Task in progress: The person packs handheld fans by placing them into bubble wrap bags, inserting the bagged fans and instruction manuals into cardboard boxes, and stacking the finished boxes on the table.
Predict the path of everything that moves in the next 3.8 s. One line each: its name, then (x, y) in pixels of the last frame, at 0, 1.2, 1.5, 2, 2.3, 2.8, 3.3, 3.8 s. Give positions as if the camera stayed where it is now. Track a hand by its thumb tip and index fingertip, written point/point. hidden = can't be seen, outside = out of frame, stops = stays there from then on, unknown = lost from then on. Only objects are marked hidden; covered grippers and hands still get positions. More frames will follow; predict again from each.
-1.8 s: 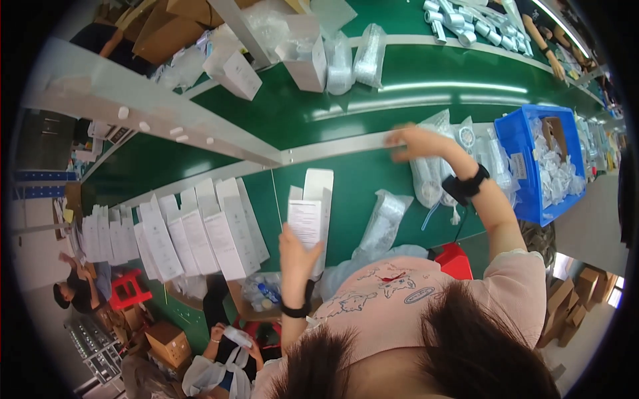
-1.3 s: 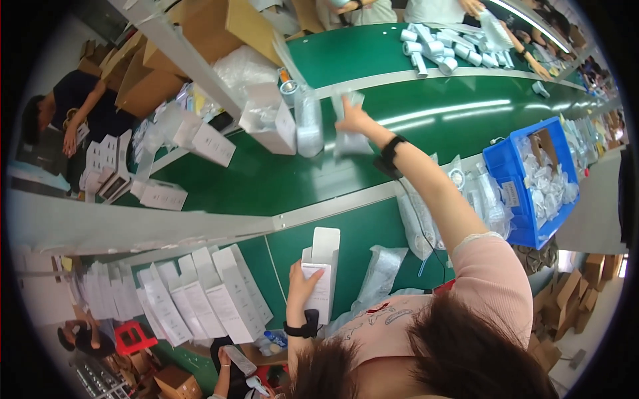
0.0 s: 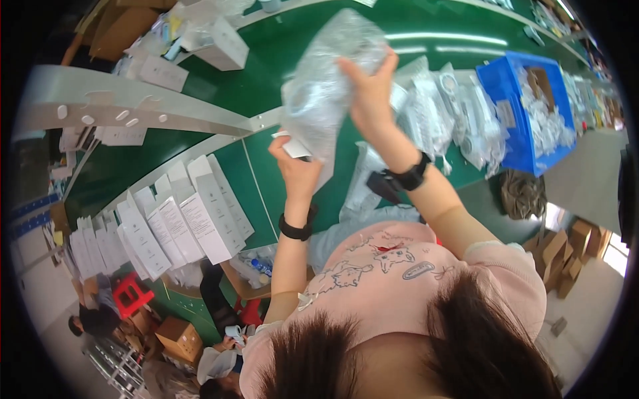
white cardboard box: (308, 160) (338, 128) (333, 136) (328, 135) (317, 132) (313, 125) (272, 6) (188, 87)
white cardboard box: (215, 211) (215, 211) (215, 211) (215, 211) (215, 211) (204, 215) (292, 189) (289, 148)
bubble-wrapped fan: (396, 98) (396, 98) (396, 98) (396, 98) (396, 98) (396, 98) (396, 98) (354, 84)
bubble-wrapped fan: (329, 85) (361, 143) (349, 147) (335, 144) (328, 138) (316, 129) outside hidden
small bagged cable: hidden (448, 140) (441, 117) (361, 139) hidden hidden hidden hidden
small bag with blue strap: hidden hidden (448, 89) (282, 102) stops
left hand: (329, 148)/(289, 135) (339, 153)/(324, 138) (322, 141)/(314, 139) (314, 132)/(306, 133) (312, 133)/(303, 130) (235, 229)/(202, 206) (296, 198)/(263, 174) (299, 164)/(268, 142)
right hand: (345, 59)/(374, 42) (444, 136)/(448, 134) (449, 123)/(451, 115) (389, 130)/(382, 122) (336, 165)/(325, 155) (335, 152)/(335, 82) (294, 27)/outside (356, 88)/(351, 58)

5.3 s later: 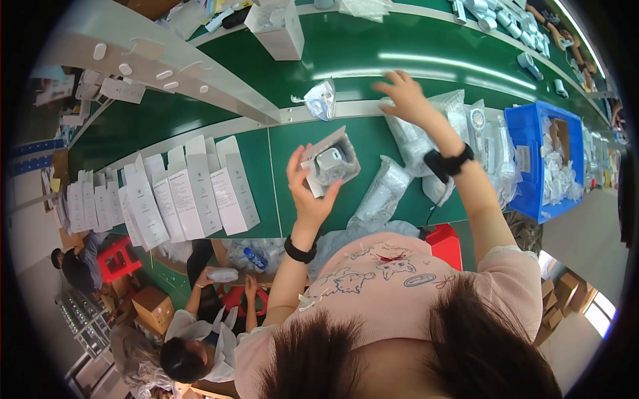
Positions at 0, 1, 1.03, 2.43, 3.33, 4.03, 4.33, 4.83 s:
white cardboard box: (329, 163) (323, 163) (323, 161) (217, 39) stops
white cardboard box: (235, 188) (235, 188) (235, 188) (360, 139) (345, 148) (356, 147) (360, 147) (352, 150)
bubble-wrapped fan: (407, 135) (409, 144) (409, 144) (423, 104) (345, 156) (348, 148) stops
small bagged cable: hidden hidden hidden hidden hidden (475, 172) (491, 167) (384, 177)
left hand: (345, 181)/(312, 160) (309, 160)/(300, 152) (305, 161)/(296, 152) (365, 164)/(347, 137) (354, 172)/(323, 157) (343, 164)/(345, 148) (344, 161)/(334, 155) (342, 152)/(331, 150)
right hand: (381, 108)/(372, 84) (341, 180)/(332, 162) (342, 179)/(334, 156) (459, 88)/(471, 76) (479, 149)/(484, 140) (469, 171)/(472, 171) (504, 170)/(504, 164) (388, 158)/(379, 150)

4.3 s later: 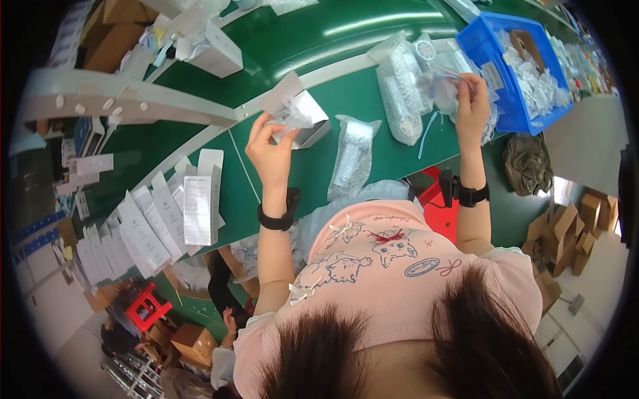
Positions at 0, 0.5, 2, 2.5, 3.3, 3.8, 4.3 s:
white cardboard box: (298, 112) (296, 115) (306, 120) (296, 124) (250, 27) stops
white cardboard box: (203, 199) (203, 199) (203, 199) (270, 165) (262, 124) (265, 123) (293, 148)
bubble-wrapped fan: (295, 115) (293, 116) (302, 120) (295, 120) outside hidden hidden
bubble-wrapped fan: hidden hidden (287, 1) (287, 1) (268, 21) (251, 24) (290, 72)
small bagged cable: (446, 85) (325, 128) hidden (305, 127) hidden hidden hidden
left hand: (293, 132)/(282, 130) (288, 125)/(278, 128) (229, 170)/(198, 148) (285, 197)/(250, 171) (278, 151)/(245, 126) (290, 137)/(253, 136) (297, 133)/(262, 136)
right hand: (461, 82)/(458, 76) (322, 109)/(308, 105) (327, 151)/(320, 132) (312, 141)/(296, 86) (258, 21)/(268, 4) (254, 33)/outside (283, 109)/(309, 52)

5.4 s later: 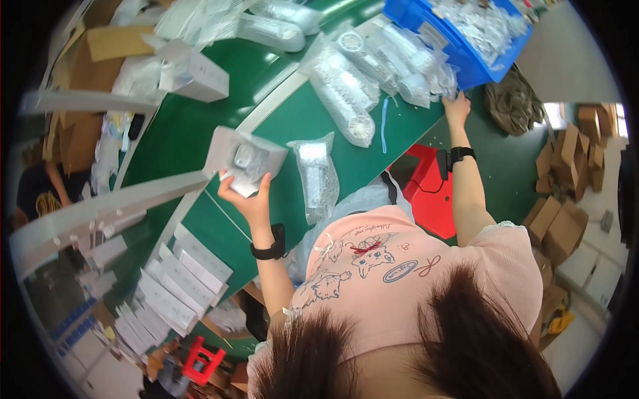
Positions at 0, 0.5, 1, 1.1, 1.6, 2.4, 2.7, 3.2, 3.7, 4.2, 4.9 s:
white cardboard box: (245, 162) (235, 167) (213, 184) (226, 172) (207, 7) (144, 110) stops
white cardboard box: (203, 259) (203, 259) (203, 259) (203, 259) (253, 220) (212, 177) (207, 178) (222, 196) (234, 178) (233, 170) (222, 172)
bubble-wrapped fan: (248, 160) (247, 158) (246, 162) (253, 152) outside outside hidden hidden hidden hidden hidden
bubble-wrapped fan: (270, 32) (270, 32) (270, 32) (270, 32) (270, 32) (247, 77) (239, 64) (209, 169) (247, 176) (234, 171) (240, 153)
bubble-wrapped fan: (292, 14) (292, 14) (292, 14) (292, 14) (292, 14) (292, 14) (292, 14) (292, 14) (229, 90) (285, 117) (285, 117)
small bagged cable: (449, 88) (363, 108) (252, 169) (262, 171) hidden hidden hidden hidden hidden hidden hidden
small bagged cable: hidden hidden hidden hidden hidden hidden hidden hidden hidden (446, 73) (234, 193)
left hand: (265, 175)/(231, 178) (241, 173)/(233, 177) (213, 199)/(195, 200) (199, 236)/(175, 244) (274, 244)/(243, 232) (242, 183)/(206, 175) (238, 174)/(202, 183) (242, 175)/(211, 196) (266, 183)/(223, 192) (242, 184)/(230, 181) (226, 175)/(221, 178)
right hand: (446, 97)/(459, 92) (376, 109)/(375, 89) (263, 169)/(234, 149) (269, 173)/(238, 139) (266, 0)/outside (222, 83)/(211, 64) (189, 69)/(196, 28) (206, 187)/(189, 171) (242, 114)/(230, 98) (443, 66)/(458, 65) (260, 168)/(248, 173)

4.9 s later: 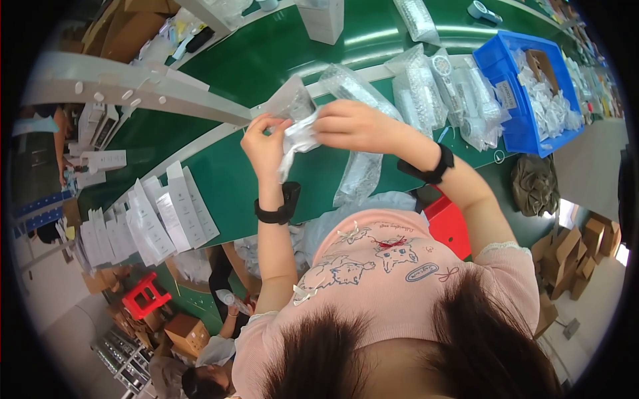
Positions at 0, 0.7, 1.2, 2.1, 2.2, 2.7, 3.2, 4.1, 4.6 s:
white cardboard box: (292, 115) (280, 117) (275, 118) (290, 8) stops
white cardboard box: (175, 214) (175, 214) (171, 225) (288, 171) (293, 142) (322, 115) (296, 136) (312, 126) (327, 125)
bubble-wrapped fan: (298, 110) (300, 113) (295, 126) (315, 25) (315, 25) hidden hidden hidden hidden
bubble-wrapped fan: (416, 20) (416, 20) (416, 20) (371, 29) (368, 31) (343, 43) (307, 137) (315, 126) (318, 129)
left hand: (287, 122)/(280, 121) (283, 124)/(276, 122) (197, 229)/(164, 217) (292, 178)/(274, 152) (297, 155)/(272, 125) (339, 116)/(302, 102) (315, 151)/(279, 144) (306, 134)/(296, 134) (291, 145)/(285, 137)
right hand: (335, 128)/(323, 127) (311, 154)/(301, 144) (310, 142)/(300, 86) (364, 24)/outside (360, 27)/(371, 5) (352, 40)/(381, 22) (470, 116)/(479, 106) (343, 151)/(337, 148) (337, 159)/(321, 153)

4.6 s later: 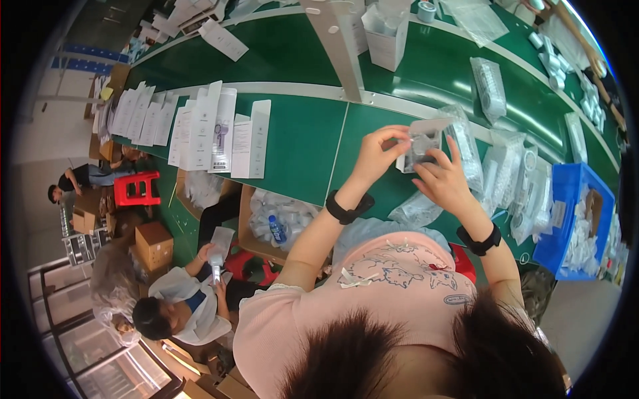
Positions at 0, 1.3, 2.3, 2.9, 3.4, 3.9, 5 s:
white cardboard box: (421, 146) (352, 25) stops
white cardboard box: (251, 142) (367, 143) (413, 148) (403, 136) (416, 137) (410, 129) (413, 128)
bubble-wrapped fan: (423, 147) (430, 44) hidden hidden hidden hidden hidden
bubble-wrapped fan: (488, 88) (460, 85) (454, 110) (407, 140) (418, 143) (413, 130) (415, 128)
small bagged cable: hidden hidden hidden (536, 236) (548, 241) (412, 145) hidden
left hand: (402, 145)/(400, 134) (366, 151)/(352, 117) (429, 156)/(406, 132) (401, 158)/(381, 135) (403, 139)/(397, 133) (397, 121)/(390, 123) (398, 126)/(390, 124)
right hand: (425, 181)/(419, 167) (454, 77)/(469, 52) (438, 123)/(473, 108) (535, 240)/(541, 237) (542, 241)/(544, 245) (425, 158)/(422, 150) (408, 173)/(408, 155)

